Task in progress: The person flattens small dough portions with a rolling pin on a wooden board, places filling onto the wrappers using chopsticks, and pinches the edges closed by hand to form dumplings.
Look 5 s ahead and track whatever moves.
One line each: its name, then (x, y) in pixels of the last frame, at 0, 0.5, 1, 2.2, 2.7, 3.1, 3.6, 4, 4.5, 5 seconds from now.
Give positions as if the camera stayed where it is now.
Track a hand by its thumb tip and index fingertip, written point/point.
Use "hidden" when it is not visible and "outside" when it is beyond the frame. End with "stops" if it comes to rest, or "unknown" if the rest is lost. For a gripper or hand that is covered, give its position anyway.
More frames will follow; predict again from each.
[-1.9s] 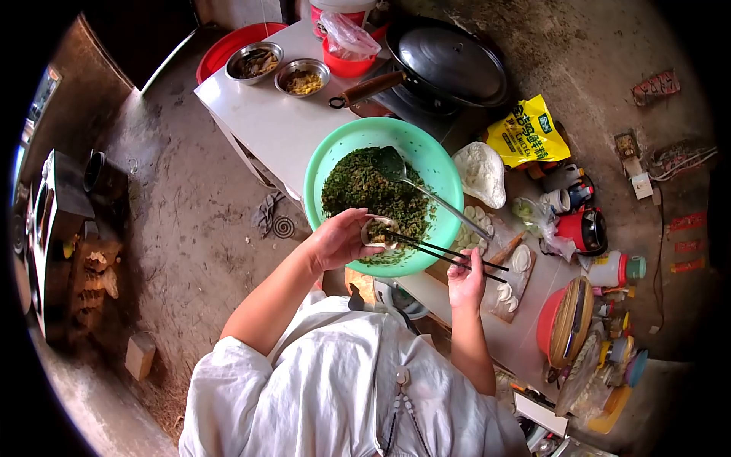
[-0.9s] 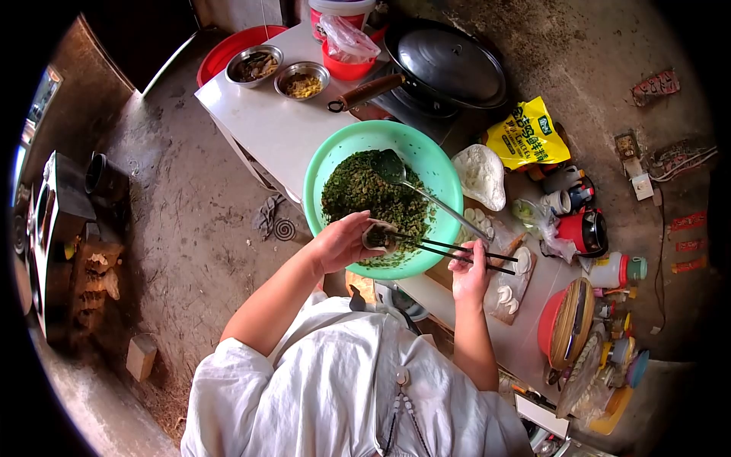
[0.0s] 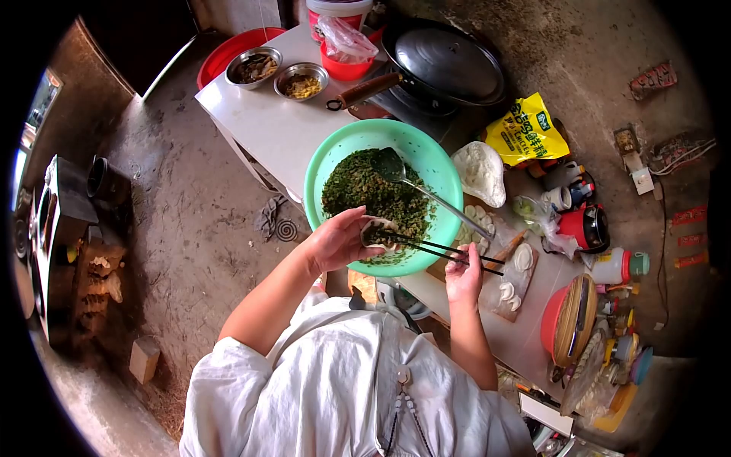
filled dumpling: (380, 233) (375, 233) (376, 233) (366, 227) (379, 231) (377, 234) (374, 234) (376, 233) (378, 230) (386, 227)
pair of black chopsticks: (443, 250) (443, 251) (438, 249) (405, 287) stops
left hand: (363, 207)/(388, 217) (360, 210)/(384, 220) (356, 203)/(387, 216) (344, 198)/(375, 207) (354, 197)/(388, 210) (351, 201)/(386, 214) (351, 202)/(384, 213) (351, 200)/(385, 211) (355, 199)/(386, 208) (360, 194)/(394, 207)
right hand: (477, 245)/(464, 248) (473, 242)/(458, 246) (469, 244)/(456, 248) (504, 406)/(504, 408) (473, 394)/(473, 392) (473, 398)/(469, 393) (471, 401)/(464, 392) (474, 399)/(465, 388) (500, 366)/(482, 364) (458, 316)/(451, 326)

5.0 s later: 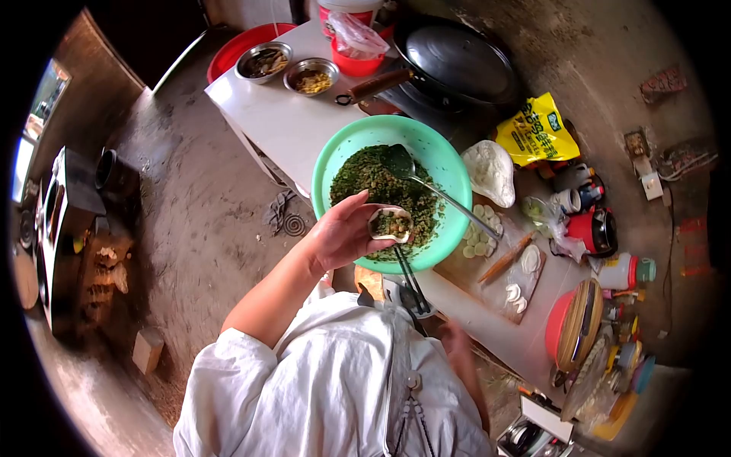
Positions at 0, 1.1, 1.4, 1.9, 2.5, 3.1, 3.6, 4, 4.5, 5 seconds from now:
filled dumpling: (389, 224) (405, 250) (403, 250) (428, 267) (416, 254) (425, 251) (424, 253) (424, 256) (424, 257) (424, 262)
left hand: (363, 189)/(398, 203) (381, 220)/(417, 234) (380, 217)/(417, 234) (413, 258)/(442, 256) (406, 254)/(422, 238) (418, 257)/(431, 237) (414, 256)/(427, 235) (414, 260)/(427, 239) (417, 263)/(429, 241) (417, 265)/(431, 245)
right hand: (462, 315)/(455, 325) (437, 290)/(455, 296) (429, 335)/(435, 337) (434, 288)/(443, 286) (451, 258)/(453, 251) (441, 266)/(451, 254) (438, 269)/(452, 261) (446, 272)/(460, 260) (438, 273)/(449, 263) (437, 274)/(447, 263)

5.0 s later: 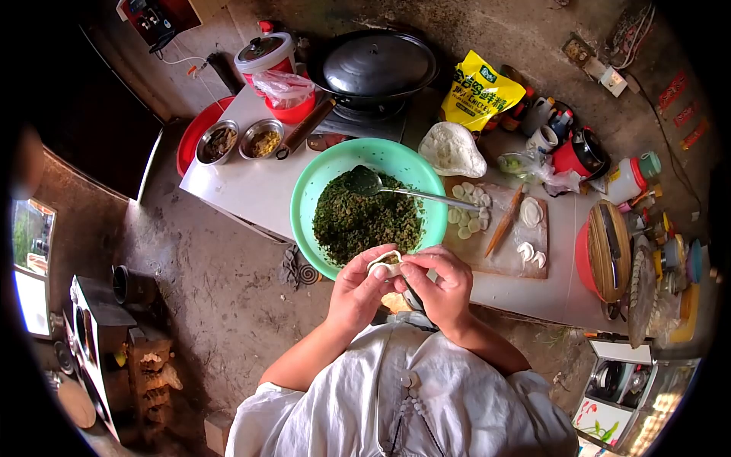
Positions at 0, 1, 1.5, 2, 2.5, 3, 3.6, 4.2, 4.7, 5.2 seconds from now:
filled dumpling: (386, 263) (389, 279) (388, 285) (384, 288) (390, 284) (396, 280) (394, 284) (399, 285) (391, 279) (385, 272)
left hand: (378, 268)/(390, 245) (389, 286)/(396, 253) (396, 299)/(397, 253) (395, 307)/(393, 242) (395, 310)/(402, 243) (404, 299)/(409, 273) (404, 298)/(409, 273) (403, 299)/(406, 294) (396, 281)/(402, 285) (391, 271)/(396, 264)
right hand: (402, 269)/(407, 256) (402, 277)/(405, 268) (400, 283)/(401, 276) (395, 287)/(397, 283) (393, 291)/(394, 285) (398, 286)/(393, 279) (399, 286)/(399, 276) (400, 268)/(408, 266) (397, 267)/(417, 268) (398, 262)/(413, 266)

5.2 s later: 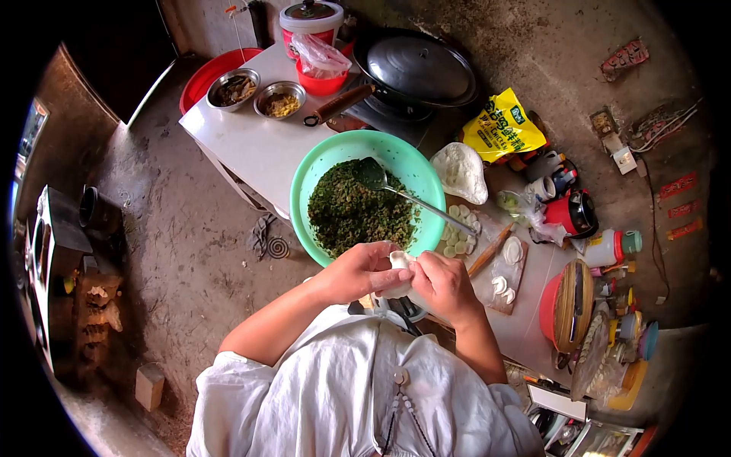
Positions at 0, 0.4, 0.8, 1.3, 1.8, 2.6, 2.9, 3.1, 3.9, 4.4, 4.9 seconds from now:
filled dumpling: (397, 271) (399, 268) (396, 261) (400, 251) (400, 252) (401, 268) (404, 268) (403, 268) (397, 272) (420, 279) (470, 299)
left hand: (410, 271)/(409, 265) (405, 271)/(409, 256) (399, 266)/(405, 245) (397, 262)/(401, 233) (395, 260)/(393, 237) (398, 272)/(405, 245) (398, 271)/(401, 252) (399, 270)/(404, 259) (399, 272)/(399, 271) (418, 284)/(423, 272) (472, 265)/(482, 281)
right hand: (412, 264)/(424, 271) (415, 265)/(422, 274) (417, 266)/(422, 276) (416, 266)/(421, 279) (405, 276)/(414, 282) (417, 273)/(424, 280) (415, 269)/(424, 277) (414, 270)/(426, 277) (411, 270)/(419, 273) (419, 281)/(435, 272) (477, 303)/(483, 284)

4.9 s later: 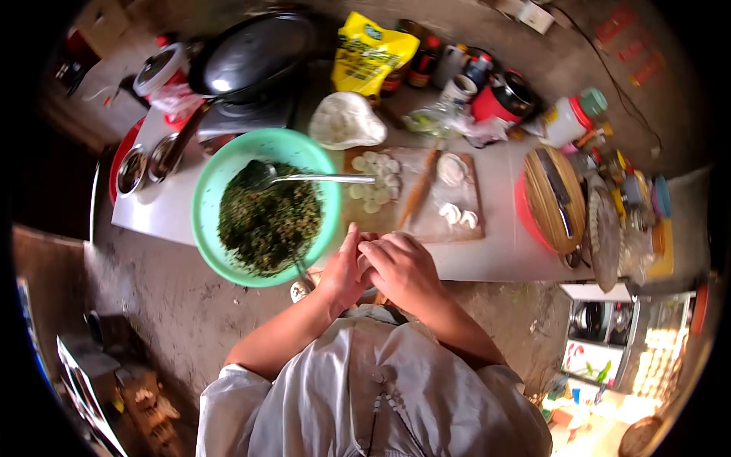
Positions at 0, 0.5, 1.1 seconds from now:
filled dumpling: (365, 265) (466, 200) hidden
left hand: (352, 225)/(379, 235) (394, 246)/(411, 256) (371, 268)/(390, 274)
right hand: (374, 266)/(365, 244) (471, 200)/(468, 190) (457, 165)/(451, 155)

